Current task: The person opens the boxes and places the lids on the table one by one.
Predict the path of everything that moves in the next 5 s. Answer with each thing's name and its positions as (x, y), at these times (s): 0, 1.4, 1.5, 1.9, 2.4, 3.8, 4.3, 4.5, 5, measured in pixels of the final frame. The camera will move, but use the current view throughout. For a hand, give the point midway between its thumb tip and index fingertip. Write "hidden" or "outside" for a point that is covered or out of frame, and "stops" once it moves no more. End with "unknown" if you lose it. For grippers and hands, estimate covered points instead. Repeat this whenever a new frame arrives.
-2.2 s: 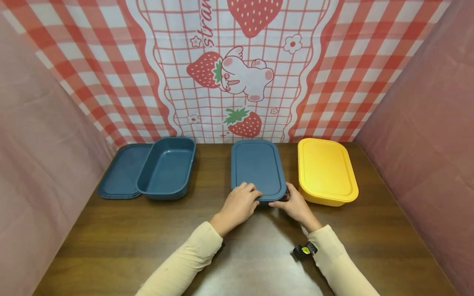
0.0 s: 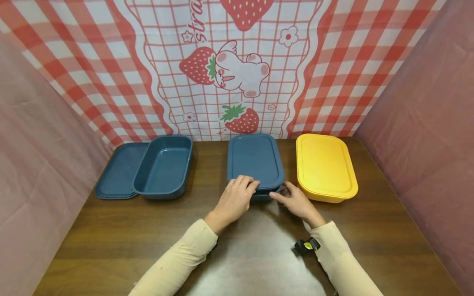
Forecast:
blue plastic lid: (255, 162) (251, 154) (251, 153) (248, 150) (246, 149) (238, 146) (236, 146) (236, 146) (232, 148)
left hand: (261, 185) (255, 178) (254, 178) (251, 175) (248, 176) (240, 175) (239, 176) (239, 176) (235, 175)

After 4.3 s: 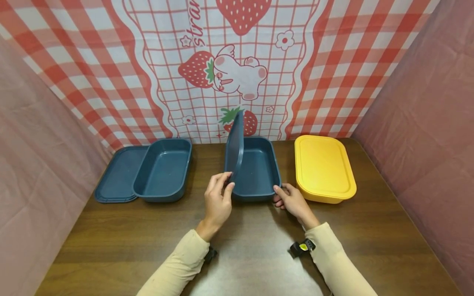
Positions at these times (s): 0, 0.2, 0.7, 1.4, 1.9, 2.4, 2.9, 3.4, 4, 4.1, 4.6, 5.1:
blue plastic lid: (235, 148) (234, 147) (231, 149) (220, 151) (218, 154) (218, 155) (218, 156) (219, 157) (218, 158) (218, 158) (215, 159) (212, 161)
left hand: (238, 177) (238, 178) (234, 177) (224, 174) (221, 175) (222, 175) (222, 176) (223, 177) (221, 178) (221, 178) (218, 178) (214, 180)

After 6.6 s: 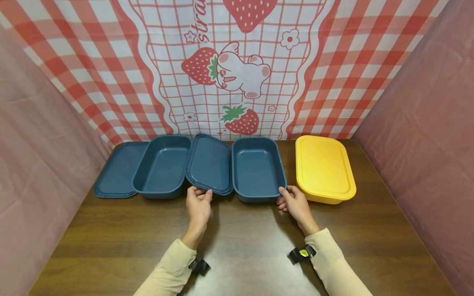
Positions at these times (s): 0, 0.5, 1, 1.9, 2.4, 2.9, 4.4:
left hand: (211, 187) (211, 189) (211, 190) (213, 193) (214, 195) (212, 197) (222, 197)

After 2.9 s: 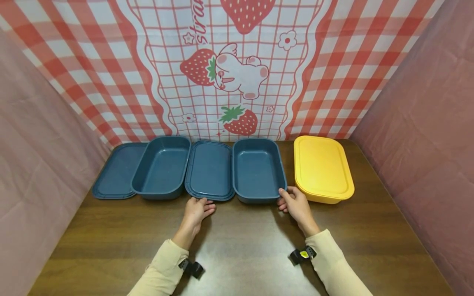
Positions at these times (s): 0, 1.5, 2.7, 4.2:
left hand: (211, 198) (220, 198) (226, 200) (232, 193)

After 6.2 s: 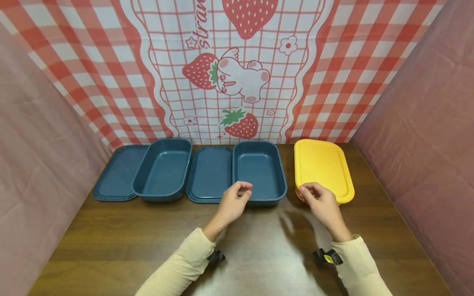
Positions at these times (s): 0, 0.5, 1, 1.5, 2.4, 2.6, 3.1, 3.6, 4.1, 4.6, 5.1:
left hand: (256, 188) (258, 189) (264, 189) (270, 191) (276, 199) (278, 201) (283, 201) (287, 203) (293, 202) (298, 202) (300, 203)
right hand: (303, 188) (310, 187) (317, 183) (324, 182) (330, 185) (331, 186) (335, 182) (343, 181) (350, 182) (355, 184) (361, 185)

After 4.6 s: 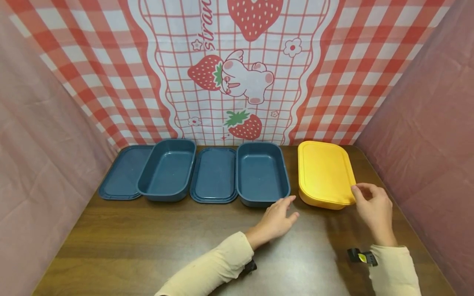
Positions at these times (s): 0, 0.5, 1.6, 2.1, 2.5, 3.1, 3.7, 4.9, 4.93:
left hand: (301, 203) (304, 204) (306, 200) (310, 198) (311, 195) (310, 192) stops
right hand: (359, 186) (365, 187) (357, 193) (352, 194) stops

